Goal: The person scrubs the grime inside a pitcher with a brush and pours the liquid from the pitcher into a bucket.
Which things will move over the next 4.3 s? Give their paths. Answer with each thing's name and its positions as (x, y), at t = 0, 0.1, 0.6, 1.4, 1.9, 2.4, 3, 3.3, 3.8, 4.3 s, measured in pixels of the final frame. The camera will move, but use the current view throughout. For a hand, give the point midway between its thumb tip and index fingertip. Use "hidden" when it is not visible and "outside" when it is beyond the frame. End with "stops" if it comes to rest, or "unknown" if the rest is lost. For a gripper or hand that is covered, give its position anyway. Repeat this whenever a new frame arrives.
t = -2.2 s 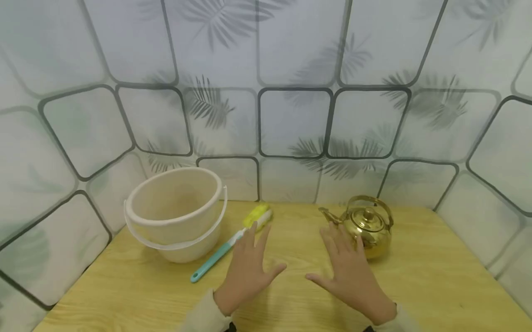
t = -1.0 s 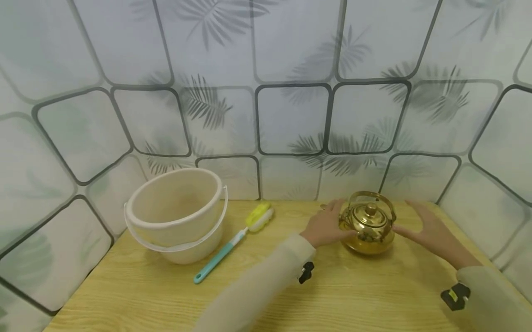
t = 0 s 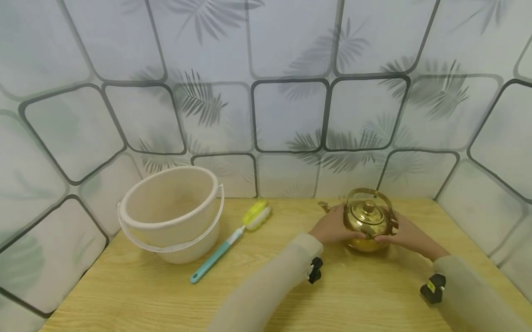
gold metal teapot: (367, 229) (367, 228) (363, 219) (333, 238) (314, 246) (309, 249) stops
gold teapot lid: (367, 212) (367, 211) (363, 204) (332, 224) (313, 231) (308, 234) stops
left hand: (356, 217) (356, 217) (351, 211) (319, 232) (303, 241) (298, 243) (296, 244) (292, 243) (282, 227) (283, 222)
right hand: (376, 221) (376, 221) (373, 214) (343, 232) (324, 239) (319, 242) (318, 242) (323, 240) (334, 220) (307, 221)

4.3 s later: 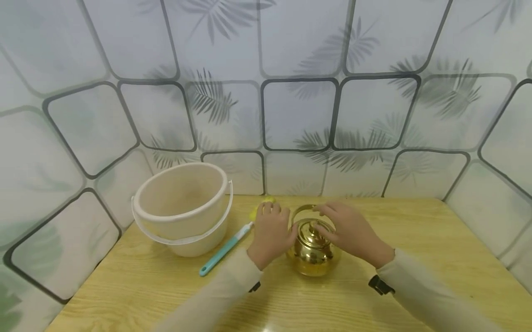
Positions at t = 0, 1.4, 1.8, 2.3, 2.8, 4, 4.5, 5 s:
gold teapot lid: (313, 233) (309, 231) (312, 229) (323, 221) (353, 217) (415, 230) (420, 242) (420, 245)
right hand: (314, 219) (308, 227) (310, 223) (321, 214) (349, 211) (412, 225) (417, 236) (418, 240)

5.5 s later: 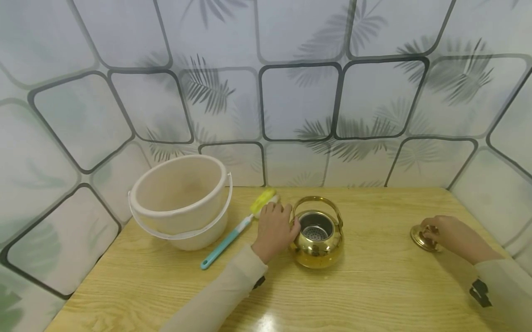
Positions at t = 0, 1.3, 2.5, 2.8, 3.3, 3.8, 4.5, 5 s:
metal tea strainer cup: (316, 227) (316, 227) (313, 225) (314, 225) (315, 224) (316, 224) (320, 215) (333, 201)
right hand: (421, 231) (317, 240) (317, 243) (319, 242) (320, 240) (323, 239) (329, 230) (341, 215)

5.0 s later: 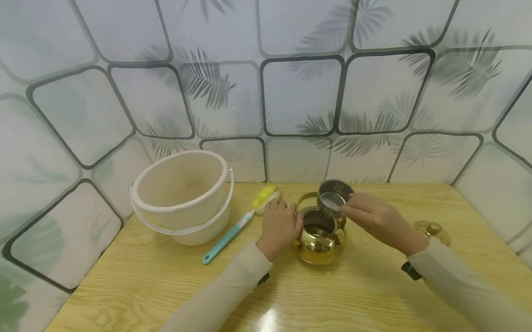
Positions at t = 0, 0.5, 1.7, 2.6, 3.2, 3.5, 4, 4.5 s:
metal tea strainer cup: (335, 197) (359, 191) (385, 196) (393, 202) (390, 202) (388, 204) (392, 203) (396, 202)
right hand: (343, 212) (366, 204) (386, 204) (394, 209) (389, 210) (382, 206) (362, 204) (345, 212)

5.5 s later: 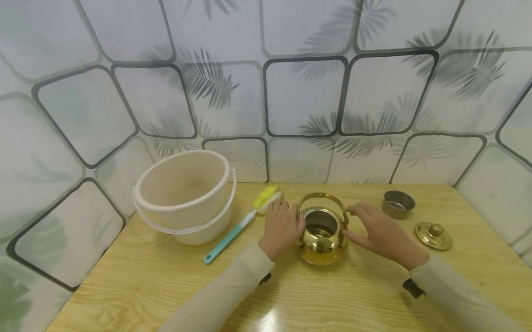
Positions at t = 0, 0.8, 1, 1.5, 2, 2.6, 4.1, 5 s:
sponge brush with teal handle: (244, 222) (244, 222) (244, 222) (244, 222) (244, 222) (247, 221) (254, 216) (254, 201)
left hand: (298, 213) (302, 217) (302, 224) (290, 221) (257, 224) (241, 232) (245, 223) (238, 204)
right hand: (344, 221) (341, 233) (340, 233) (340, 233) (343, 230) (345, 222) (345, 213) (344, 213)

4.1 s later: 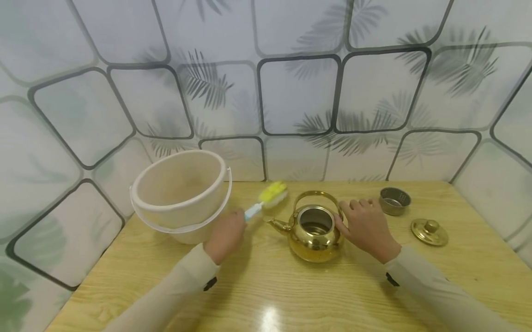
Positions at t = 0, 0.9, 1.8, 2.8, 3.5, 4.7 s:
sponge brush with teal handle: (248, 214) (245, 198) (256, 183) (289, 180) (301, 184) (306, 184)
left hand: (241, 222) (233, 203) (244, 177) (283, 172) (302, 180) (307, 182)

